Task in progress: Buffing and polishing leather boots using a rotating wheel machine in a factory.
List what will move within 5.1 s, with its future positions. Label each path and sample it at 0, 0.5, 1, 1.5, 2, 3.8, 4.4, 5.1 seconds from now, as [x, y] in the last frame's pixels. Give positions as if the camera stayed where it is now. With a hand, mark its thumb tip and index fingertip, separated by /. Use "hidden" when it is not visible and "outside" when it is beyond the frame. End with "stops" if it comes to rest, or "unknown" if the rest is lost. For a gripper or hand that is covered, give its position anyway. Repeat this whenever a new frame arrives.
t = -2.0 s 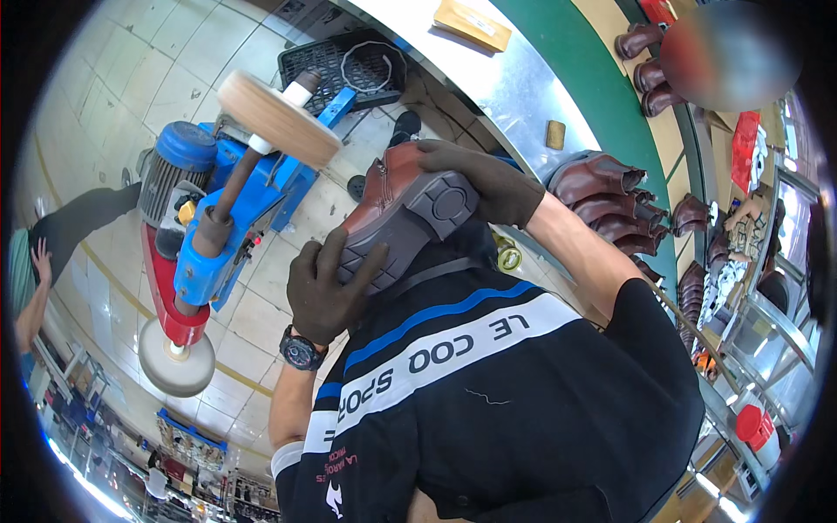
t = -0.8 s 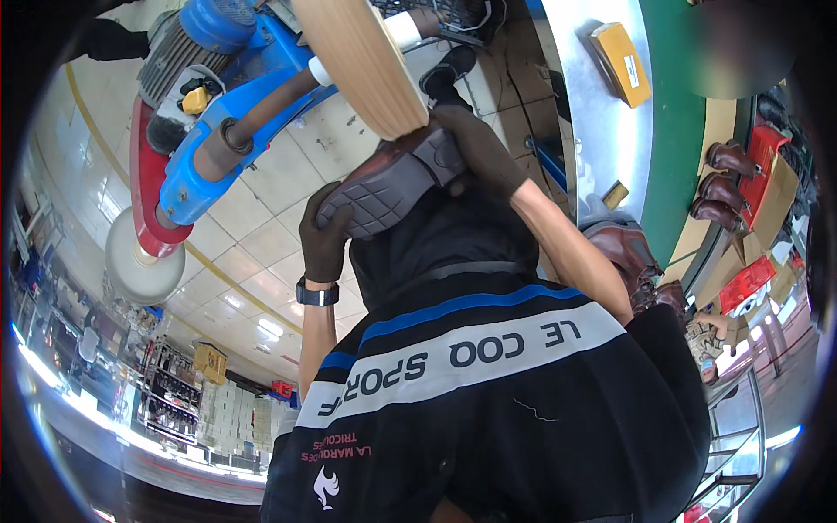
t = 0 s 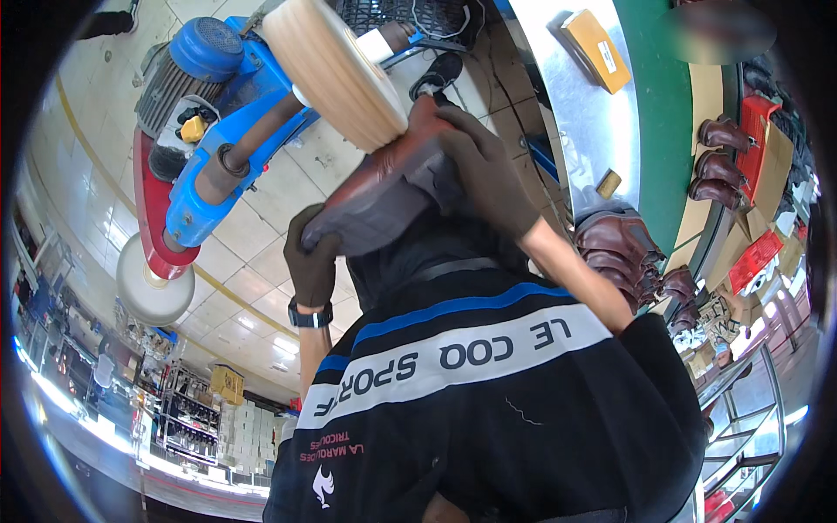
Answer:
brown leather ankle boot: [390, 183] [412, 155] [450, 175] [459, 206] [422, 174] [631, 215] [706, 191] [466, 181]
left hand: [336, 230]/[322, 205] [358, 196]/[337, 173] [355, 128]/[384, 124] [372, 125]/[403, 115] [354, 108]/[375, 96] [619, 236]/[619, 246] [698, 189]/[694, 201] [401, 120]/[405, 110]
right hand: [450, 133]/[440, 121] [477, 136]/[479, 98] [473, 202]/[457, 185] [458, 272]/[453, 239] [419, 217]/[421, 185] [665, 210]/[683, 191] [722, 202]/[734, 191] [477, 228]/[475, 202]

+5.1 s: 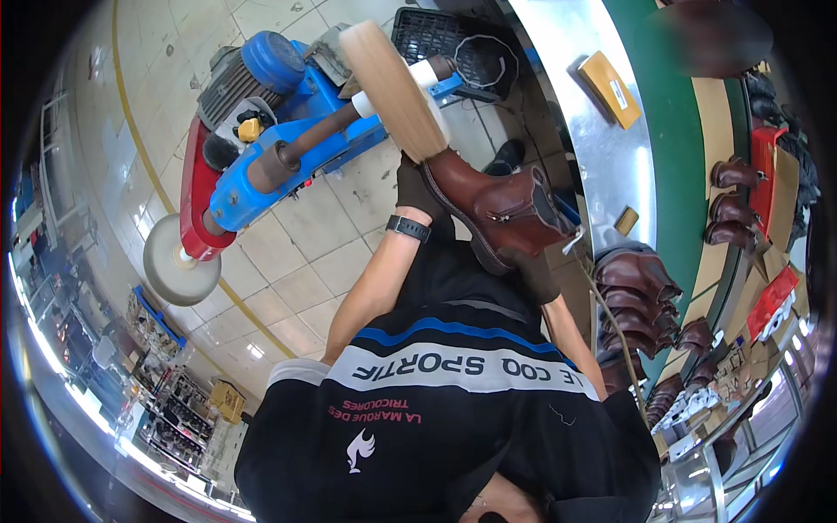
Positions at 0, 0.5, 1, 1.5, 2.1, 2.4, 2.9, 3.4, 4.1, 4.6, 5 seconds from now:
brown leather ankle boot: [494, 209] [468, 216] [599, 258] [690, 154] [731, 153] stops
brown leather ankle boot: [691, 52] [691, 52] [691, 52] [691, 52] [691, 52] [688, 59] [597, 122] [514, 236] [474, 168] [487, 222] [468, 196]
left hand: [441, 152]/[445, 145] [426, 161]/[451, 158] [544, 197]/[560, 196] [657, 160]/[661, 132] [496, 159]/[489, 148] [496, 146]/[486, 135] [533, 112]/[542, 105] [415, 160]/[464, 171] [399, 111]/[420, 104] [415, 156]/[465, 164] [434, 146]/[445, 132]
right hand: [501, 256]/[501, 234] [488, 271]/[496, 210] [639, 291]/[640, 251] [694, 151]/[687, 149] [682, 76]/[701, 101] [683, 49]/[689, 78] [589, 180]/[652, 119] [565, 302]/[546, 216] [473, 188]/[460, 179] [497, 273]/[501, 248] [473, 226]/[476, 209]

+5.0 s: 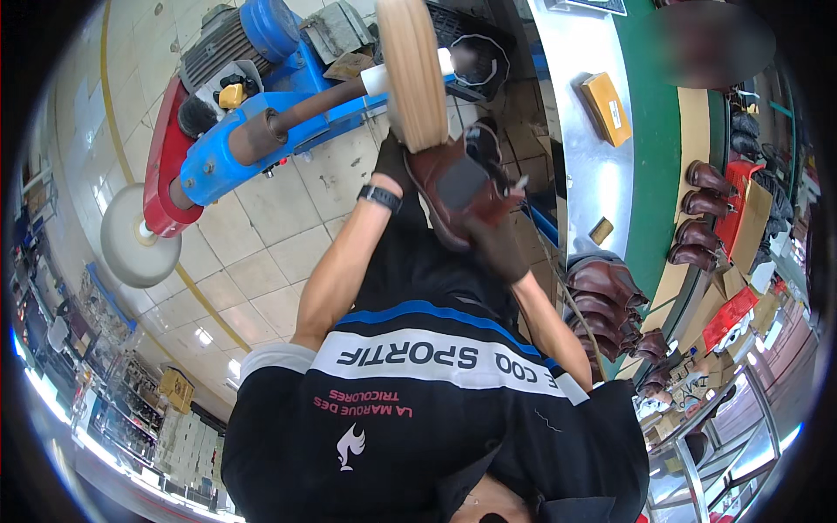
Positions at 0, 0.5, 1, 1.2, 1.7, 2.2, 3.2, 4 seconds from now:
brown leather ankle boot: [458, 190] [455, 189] [423, 194] [423, 210] [419, 202] [439, 231] [504, 222] [490, 217]
right hand: [463, 222]/[466, 204] [453, 232]/[471, 175] [448, 229]/[454, 172] [450, 243]/[453, 185] [445, 227]/[443, 181] [473, 262]/[473, 216] [543, 257]/[548, 214] [491, 269]/[493, 257]

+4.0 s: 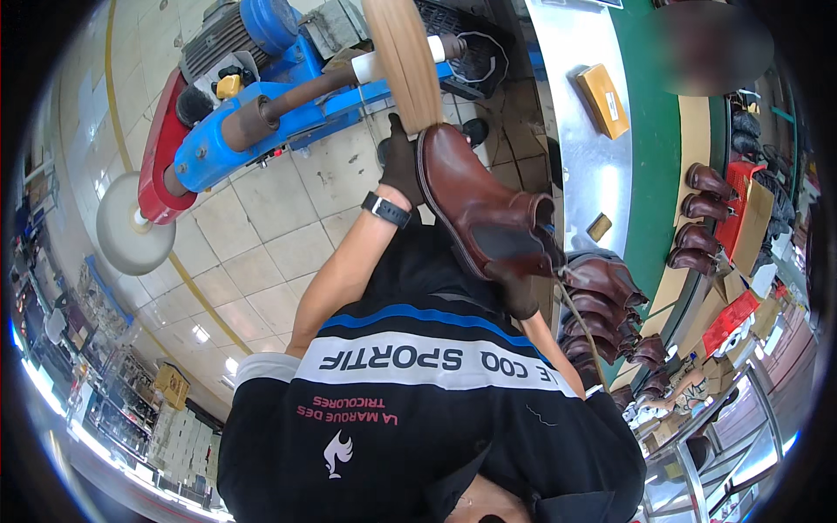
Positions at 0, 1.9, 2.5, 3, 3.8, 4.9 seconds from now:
brown leather ankle boot: [481, 209] [423, 186] [415, 184] [403, 187] [474, 186] [440, 188]
left hand: [391, 112]/[456, 124] [373, 160]/[366, 151] [366, 169]/[359, 157] [353, 218]/[344, 183] [445, 237]/[434, 210] [399, 129]/[437, 120]
right hand: [483, 264]/[486, 253] [494, 184]/[476, 177] [486, 172]/[463, 173] [464, 145]/[444, 158] [476, 198]/[459, 194] [407, 205]/[422, 188]

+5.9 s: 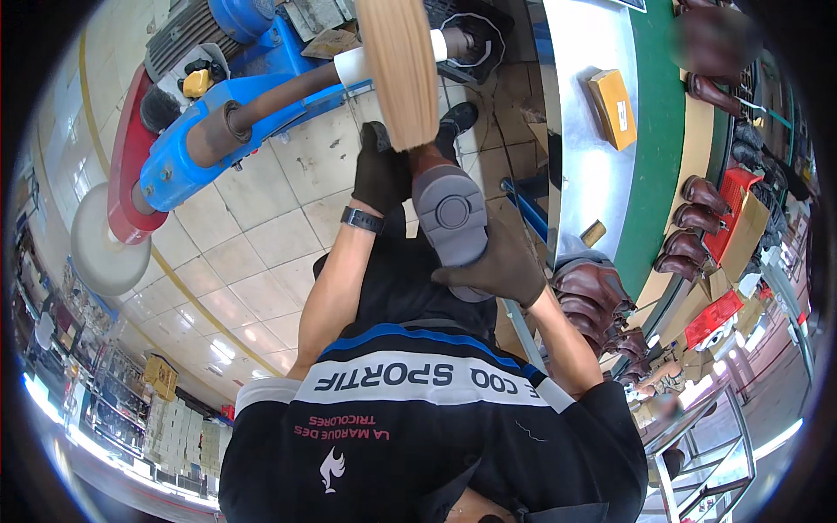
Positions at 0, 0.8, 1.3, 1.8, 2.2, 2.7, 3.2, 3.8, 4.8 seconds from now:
brown leather ankle boot: [449, 216] [445, 223] [453, 190] [454, 187] [455, 185] [438, 183] [455, 233] [486, 231] [414, 164]
left hand: [356, 120]/[413, 109] [363, 136]/[419, 147] [359, 112]/[414, 112] [416, 149]/[424, 143] [402, 139]/[436, 133] [377, 141]/[403, 130] [399, 192]/[433, 182] [481, 214]/[494, 205] [392, 111]/[397, 99]
right hand: [446, 271]/[465, 187] [476, 287]/[476, 195] [510, 223]/[499, 166] [521, 208]/[504, 152] [523, 194]/[498, 140] [500, 183]/[469, 133] [563, 260]/[528, 204] [570, 232]/[556, 206] [413, 193]/[407, 186]

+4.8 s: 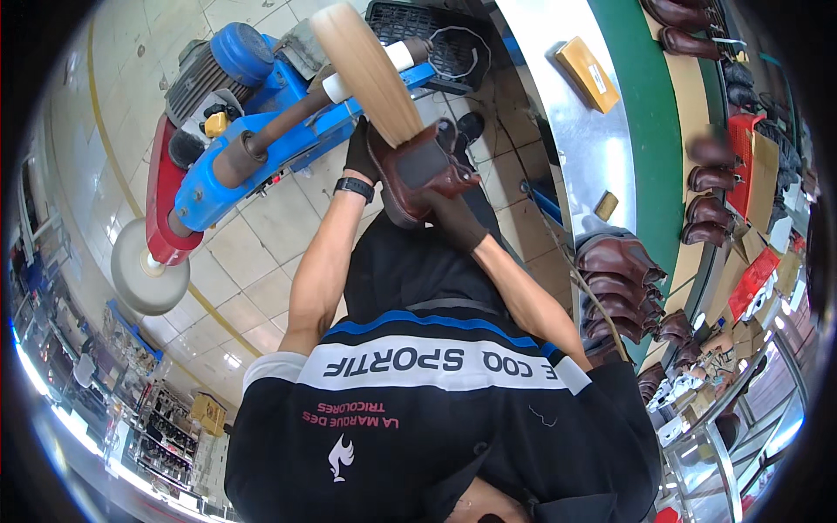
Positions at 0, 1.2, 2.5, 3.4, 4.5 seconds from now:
brown leather ankle boot: [418, 170] [416, 222] [563, 271] [687, 186] [693, 118]
left hand: [389, 126]/[394, 115] [371, 163]/[396, 149] [462, 141]/[512, 163] [687, 118]/[685, 142] [477, 155]/[477, 136]
right hand: [420, 195]/[415, 191] [437, 276]/[439, 264] [571, 335]/[566, 284] [679, 222]/[698, 209] [674, 105]/[695, 134]

